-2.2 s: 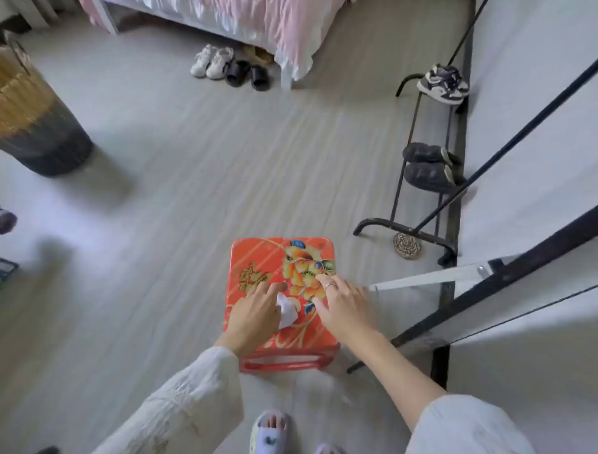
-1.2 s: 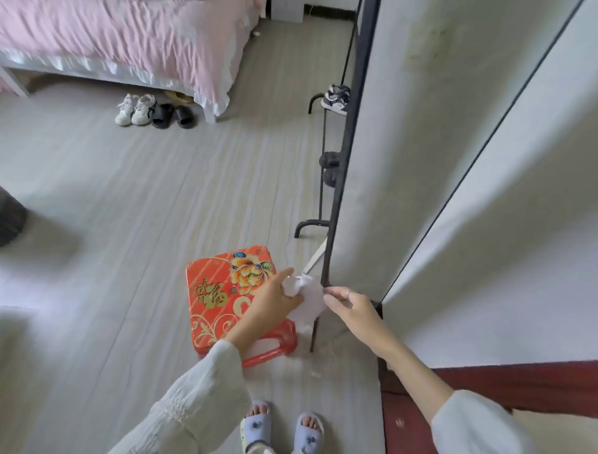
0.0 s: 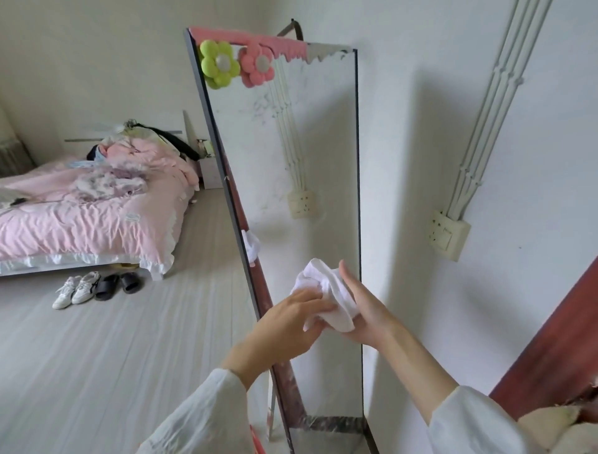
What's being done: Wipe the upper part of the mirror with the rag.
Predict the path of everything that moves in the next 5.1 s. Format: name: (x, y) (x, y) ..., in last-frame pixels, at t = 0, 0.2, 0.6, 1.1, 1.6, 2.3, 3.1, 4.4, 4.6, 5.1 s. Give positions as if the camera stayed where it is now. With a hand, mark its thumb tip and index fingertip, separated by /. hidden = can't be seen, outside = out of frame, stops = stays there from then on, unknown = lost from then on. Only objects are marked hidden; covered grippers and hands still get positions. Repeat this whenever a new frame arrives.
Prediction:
white rag: (326, 292) (335, 299) (330, 305) (353, 302) (326, 281) (340, 181) (288, 90) (257, 175) (256, 102) (271, 193)
left hand: (327, 317)/(341, 306) (317, 295)/(326, 291) (309, 288)/(308, 284) (327, 314)/(351, 305) (311, 269)/(309, 274) (278, 185)/(315, 174) (196, 16)/(204, 22) stops
right hand: (338, 262)/(303, 282) (331, 293)/(322, 293) (330, 292)/(327, 295) (351, 296)/(339, 292) (332, 284)/(327, 272) (337, 178)/(342, 185) (300, 98)/(294, 72) (267, 160)/(250, 164) (271, 99)/(252, 88) (288, 182)/(261, 191)

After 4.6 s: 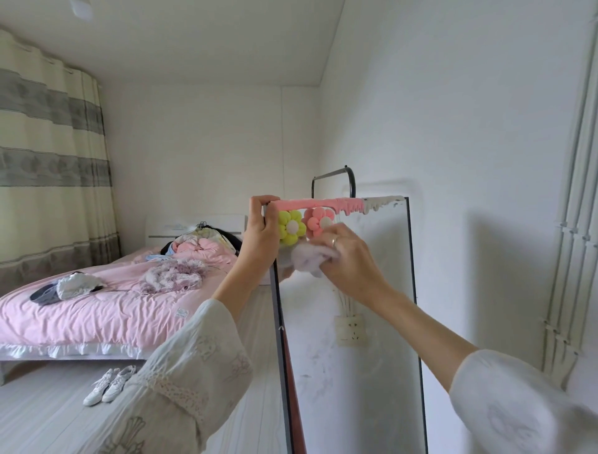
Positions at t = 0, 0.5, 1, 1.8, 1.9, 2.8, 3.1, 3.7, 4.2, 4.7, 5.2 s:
white rag: (312, 256) (320, 347) (327, 338) (353, 217) (353, 226) (366, 247) (378, 311) (383, 217) (390, 217) (400, 269) (399, 255)
left hand: (269, 200)/(278, 199) (270, 201)/(279, 199) (268, 202)/(276, 199) (274, 207)/(281, 200) (275, 206)/(282, 200) (270, 213)/(276, 203) stops
right hand: (326, 255)/(309, 244) (339, 335)/(310, 343) (327, 336)/(320, 335) (362, 218)/(351, 207) (360, 228)/(351, 215) (378, 245)/(370, 241) (390, 304)/(374, 299) (393, 218)/(384, 210) (404, 220)/(392, 210) (415, 268)/(404, 261) (408, 260)/(404, 248)

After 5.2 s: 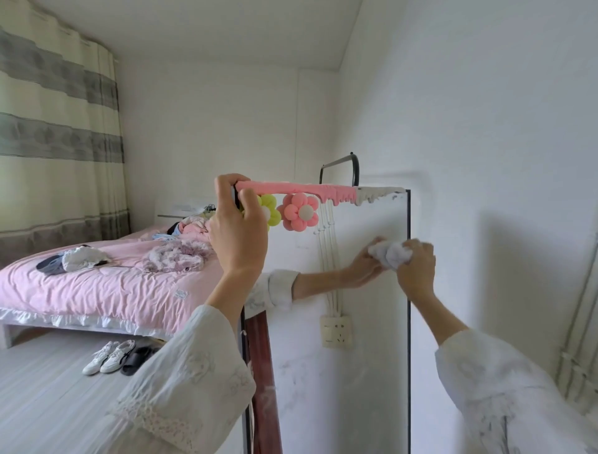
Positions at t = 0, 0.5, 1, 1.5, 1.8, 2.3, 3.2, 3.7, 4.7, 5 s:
white rag: (397, 255) (396, 209) (393, 325) (370, 304) (386, 304) (349, 281) (318, 252) (277, 250) (263, 291) (254, 344)
left hand: (240, 197)/(248, 187) (241, 198)/(252, 188) (242, 197)/(253, 188) (239, 196)/(251, 187) (242, 196)/(252, 187) (239, 197)/(248, 186) (243, 196)/(252, 185) (241, 196)/(249, 183) (242, 245)/(246, 263) (240, 250)/(246, 267)
right hand: (407, 261)/(404, 247) (402, 215)/(401, 201) (405, 324)/(391, 316) (380, 309)/(370, 297) (402, 312)/(391, 296) (360, 287)/(352, 282) (324, 258)/(323, 260) (287, 255)/(279, 252) (288, 286)/(274, 268) (250, 363)/(256, 327)

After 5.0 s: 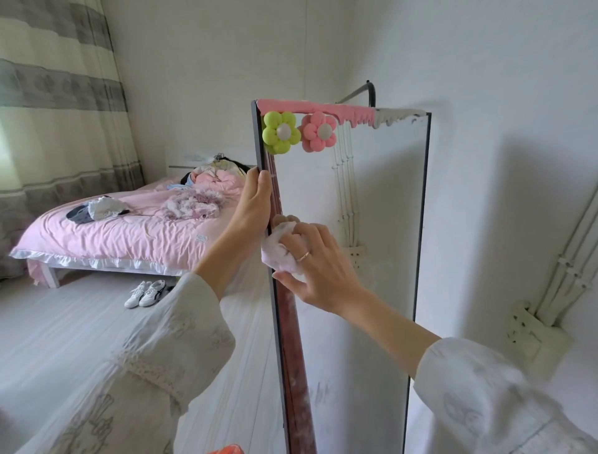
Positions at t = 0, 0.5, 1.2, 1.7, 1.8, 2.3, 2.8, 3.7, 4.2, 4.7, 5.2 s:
white rag: (281, 252) (297, 320) (323, 276) (337, 230) (331, 249) (377, 222) (384, 291) (407, 223) (411, 271) (411, 275) (414, 254)
left hand: (264, 169)/(271, 183) (264, 173)/(271, 189) (264, 185)/(269, 201) (268, 200)/(274, 217) (264, 201)/(274, 217) (266, 204)/(276, 219) (267, 206)/(277, 220) (264, 206)/(275, 220) (263, 206)/(275, 218) (263, 205)/(280, 222) (262, 206)/(280, 223)
right hand: (278, 267)/(282, 239) (293, 319)/(294, 304) (320, 282)/(317, 272) (339, 229)/(337, 218) (330, 254)/(329, 241) (377, 225)/(370, 219) (389, 293)/(386, 296) (410, 230)/(402, 230) (417, 276)/(413, 269) (411, 282)/(407, 282) (417, 263)/(411, 264)

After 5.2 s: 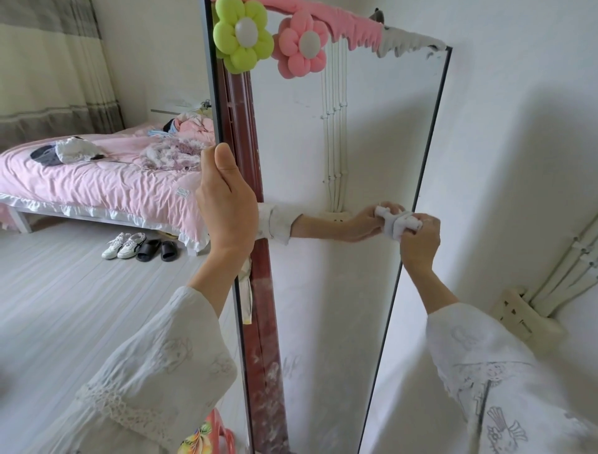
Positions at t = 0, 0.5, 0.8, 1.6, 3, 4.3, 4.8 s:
white rag: (405, 224) (408, 247) (386, 275) (367, 302) (333, 312) (306, 271) (305, 261)
left hand: (215, 146)/(237, 171) (220, 186)/(240, 211) (218, 197)/(238, 220) (220, 201)/(241, 223) (219, 204)/(239, 225) (223, 204)/(242, 226) (228, 203)/(243, 226)
right hand: (407, 234)/(400, 235) (413, 257)/(404, 254) (385, 284)/(383, 288) (374, 305)/(363, 302) (334, 316)/(328, 315) (310, 272)/(312, 260) (313, 258)/(313, 244)

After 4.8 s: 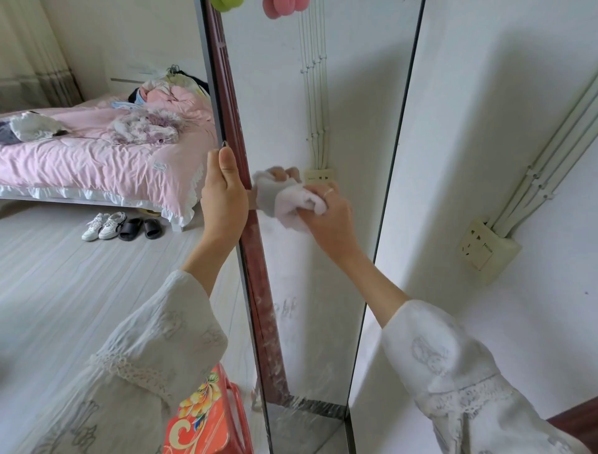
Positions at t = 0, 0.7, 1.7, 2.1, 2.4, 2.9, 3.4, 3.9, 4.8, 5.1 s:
white rag: (297, 204) (280, 201) (255, 249) (270, 317) (284, 235) (284, 295) (267, 338) (301, 260) (283, 311) (302, 269)
left hand: (223, 147)/(240, 167) (224, 147)/(235, 173) (232, 185)/(247, 207) (238, 213)/(239, 237) (239, 221)/(250, 236) (237, 224)/(242, 245) stops
right hand: (304, 200)/(304, 189) (285, 195)/(285, 183) (257, 241)/(255, 230) (276, 312)/(270, 304) (289, 232)/(285, 219) (294, 287)/(287, 280) (269, 336)/(273, 326) (304, 259)/(302, 251) (287, 310)/(281, 304) (312, 270)/(307, 259)

